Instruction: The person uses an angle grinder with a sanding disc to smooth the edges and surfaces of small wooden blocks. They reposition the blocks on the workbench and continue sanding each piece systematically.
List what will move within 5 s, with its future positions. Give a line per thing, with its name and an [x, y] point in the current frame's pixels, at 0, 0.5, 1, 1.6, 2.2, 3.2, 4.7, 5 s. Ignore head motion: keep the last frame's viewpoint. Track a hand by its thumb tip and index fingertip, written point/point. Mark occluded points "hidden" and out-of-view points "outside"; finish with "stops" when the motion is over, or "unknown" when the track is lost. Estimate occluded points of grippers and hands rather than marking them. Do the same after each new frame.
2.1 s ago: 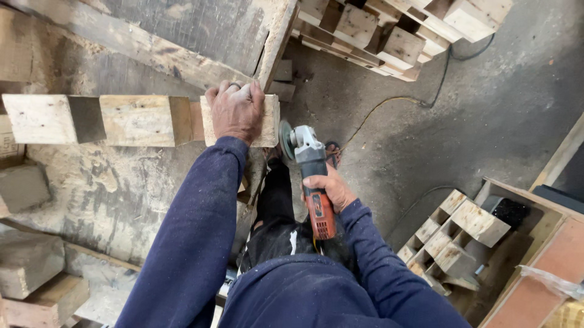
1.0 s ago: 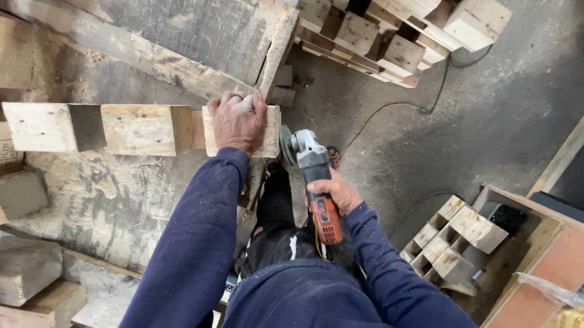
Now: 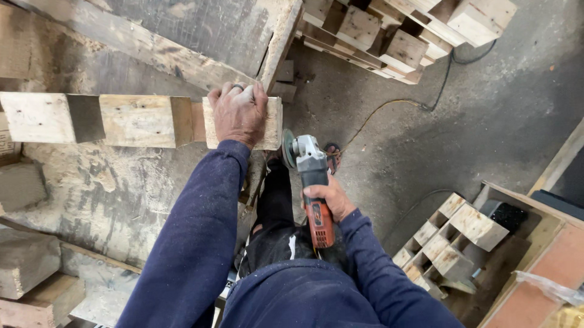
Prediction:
orange and grey angle grinder: [313, 187] [323, 178] [321, 176] [318, 160] [324, 178] [283, 179] [294, 203] [312, 217]
wooden plank with three blocks: [142, 120] [143, 121] [145, 124] [147, 121] [152, 121] [135, 176] [125, 174] [143, 198]
left hand: [260, 86]/[257, 102] [258, 83]/[256, 96] [259, 86]/[257, 100] [257, 86]/[254, 99] [258, 92]/[255, 96] [264, 256]/[253, 216] [166, 191]/[154, 140] [178, 209]/[166, 161]
right hand: [307, 192]/[306, 189] [318, 185]/[316, 172] [316, 180]/[314, 171] [313, 166]/[310, 156] [318, 181]/[317, 171] [278, 184]/[275, 178] [286, 207]/[282, 201] [305, 216]/[301, 210]

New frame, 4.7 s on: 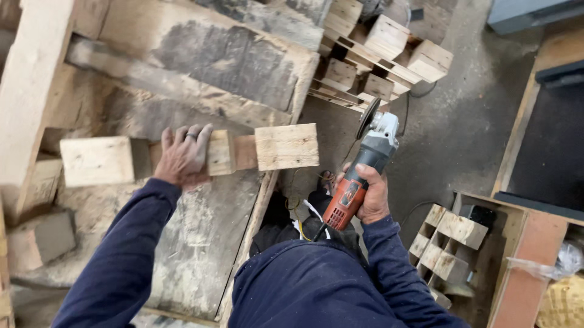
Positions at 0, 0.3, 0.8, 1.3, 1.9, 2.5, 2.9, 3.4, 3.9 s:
orange and grey angle grinder: [365, 166] [376, 180] [398, 178] [442, 149] [442, 140] [440, 134] [444, 133] [440, 127] [418, 132]
wooden plank with three blocks: [193, 153] [225, 171] [299, 148] [379, 89] [380, 60] [377, 63] [379, 62] [384, 46] [384, 46]
left hand: [211, 182]/[206, 126] [234, 195]/[225, 143] [288, 170]/[293, 128] [352, 111]/[371, 87] [352, 85]/[365, 62] [351, 90]/[362, 70] [354, 87]/[362, 68] [347, 89]/[331, 85] [304, 44]/[290, 46]
right hand: [362, 169]/[348, 169] [373, 180]/[361, 179] [393, 177]/[385, 173] [441, 151]/[427, 150] [443, 138]/[430, 139] [439, 132]/[427, 135] [443, 128]/[431, 130] [439, 126]/[426, 129] [418, 133]/[407, 139]

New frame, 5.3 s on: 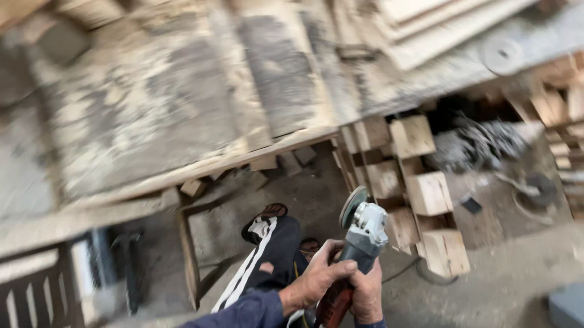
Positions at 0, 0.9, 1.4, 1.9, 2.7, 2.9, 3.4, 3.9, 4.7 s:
orange and grey angle grinder: [354, 255] [277, 187] [267, 162] [276, 154] [299, 150] [293, 149] [302, 149] [350, 150] [350, 131]
wooden plank with three blocks: hidden [84, 66] [101, 72] [179, 114] [217, 132] [224, 138] [225, 154] [230, 151] [222, 145]
left hand: [353, 264]/[352, 246] [222, 170]/[219, 153] [136, 88]/[107, 50] [209, 130]/[183, 104] [242, 137]/[227, 109] [244, 144]/[231, 113] [252, 165]/[238, 130] [300, 119]/[292, 94] [305, 127]/[274, 87]
right hand: [350, 263]/[354, 247] [266, 200]/[278, 184] [254, 171]/[269, 160] [265, 165]/[277, 154] [290, 160]/[300, 149] [286, 159]/[294, 149] [293, 162]/[304, 150] [337, 158]/[349, 152] [338, 142]/[349, 129]

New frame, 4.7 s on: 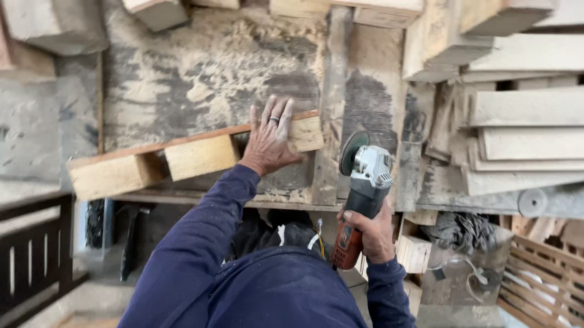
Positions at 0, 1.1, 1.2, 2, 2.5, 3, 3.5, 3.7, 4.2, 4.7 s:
orange and grey angle grinder: [361, 200] [184, 184] [182, 185] [152, 165] [167, 170] [169, 206] [131, 207] [110, 205] [125, 205] [150, 196]
left hand: [306, 157]/[288, 98] [171, 199]/[178, 178] [164, 201]/[174, 178] [175, 240]/[133, 209] [194, 238]/[149, 210] [162, 204]/[177, 195] [127, 197]/[143, 191] [99, 198]/[121, 192] [118, 198]/[136, 190] [144, 186]/[160, 182]
right hand: [349, 212]/[358, 190] [203, 224]/[208, 188] [203, 224]/[207, 191] [172, 195]/[179, 168] [184, 197]/[192, 162] [184, 246]/[190, 200] [142, 250]/[148, 187] [124, 248]/[130, 185] [134, 249]/[142, 187] [157, 238]/[174, 180]

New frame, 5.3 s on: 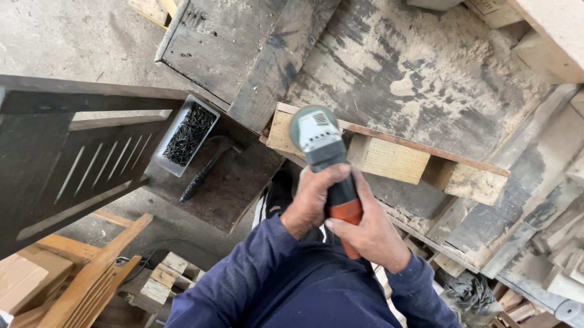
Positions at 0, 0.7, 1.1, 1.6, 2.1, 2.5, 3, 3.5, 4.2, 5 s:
orange and grey angle grinder: [329, 173] [355, 188] [306, 180] [317, 186] [316, 185] [312, 186] [306, 186] [308, 202] [322, 182] [376, 195]
left hand: [343, 169]/[344, 166] [369, 187]/[370, 181] [317, 172]/[321, 169] [331, 182]/[333, 176] [328, 181]/[332, 177] [324, 182]/[327, 177] [318, 180]/[322, 175] [321, 195]/[322, 186] [334, 176]/[336, 173] [394, 191]/[393, 186]
right hand: [330, 224]/[349, 166] [348, 235]/[373, 184] [313, 230]/[326, 167] [322, 237]/[339, 176] [324, 237]/[336, 177] [321, 237]/[331, 178] [317, 236]/[327, 175] [314, 251]/[321, 186] [325, 230]/[339, 171] [373, 240]/[394, 190]

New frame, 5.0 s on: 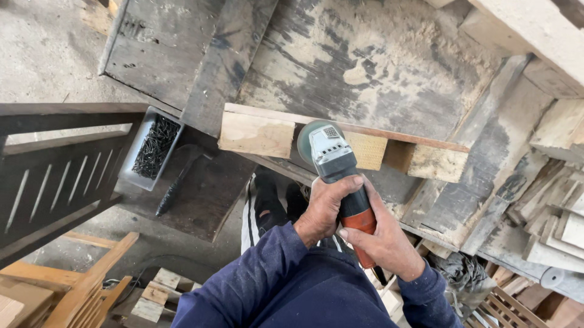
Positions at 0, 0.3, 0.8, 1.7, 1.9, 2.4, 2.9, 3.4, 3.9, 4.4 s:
orange and grey angle grinder: [341, 187] [358, 185] [388, 190] [345, 175] [369, 176] [403, 191] [399, 188] [379, 185] [320, 183] [296, 183]
left hand: [356, 181]/[357, 176] [373, 181]/[373, 176] [407, 189]/[402, 186] [357, 169]/[357, 167] [384, 172]/[382, 171] [422, 189]/[419, 186] [416, 186]/[415, 185] [393, 181]/[393, 176] [333, 177]/[334, 174] [305, 176]/[311, 174]
right hand: [342, 233]/[360, 180] [358, 231]/[376, 182] [385, 233]/[401, 190] [346, 222]/[361, 166] [366, 222]/[385, 172] [400, 234]/[421, 190] [391, 232]/[417, 182] [375, 228]/[398, 179] [322, 231]/[339, 172] [303, 231]/[316, 170]

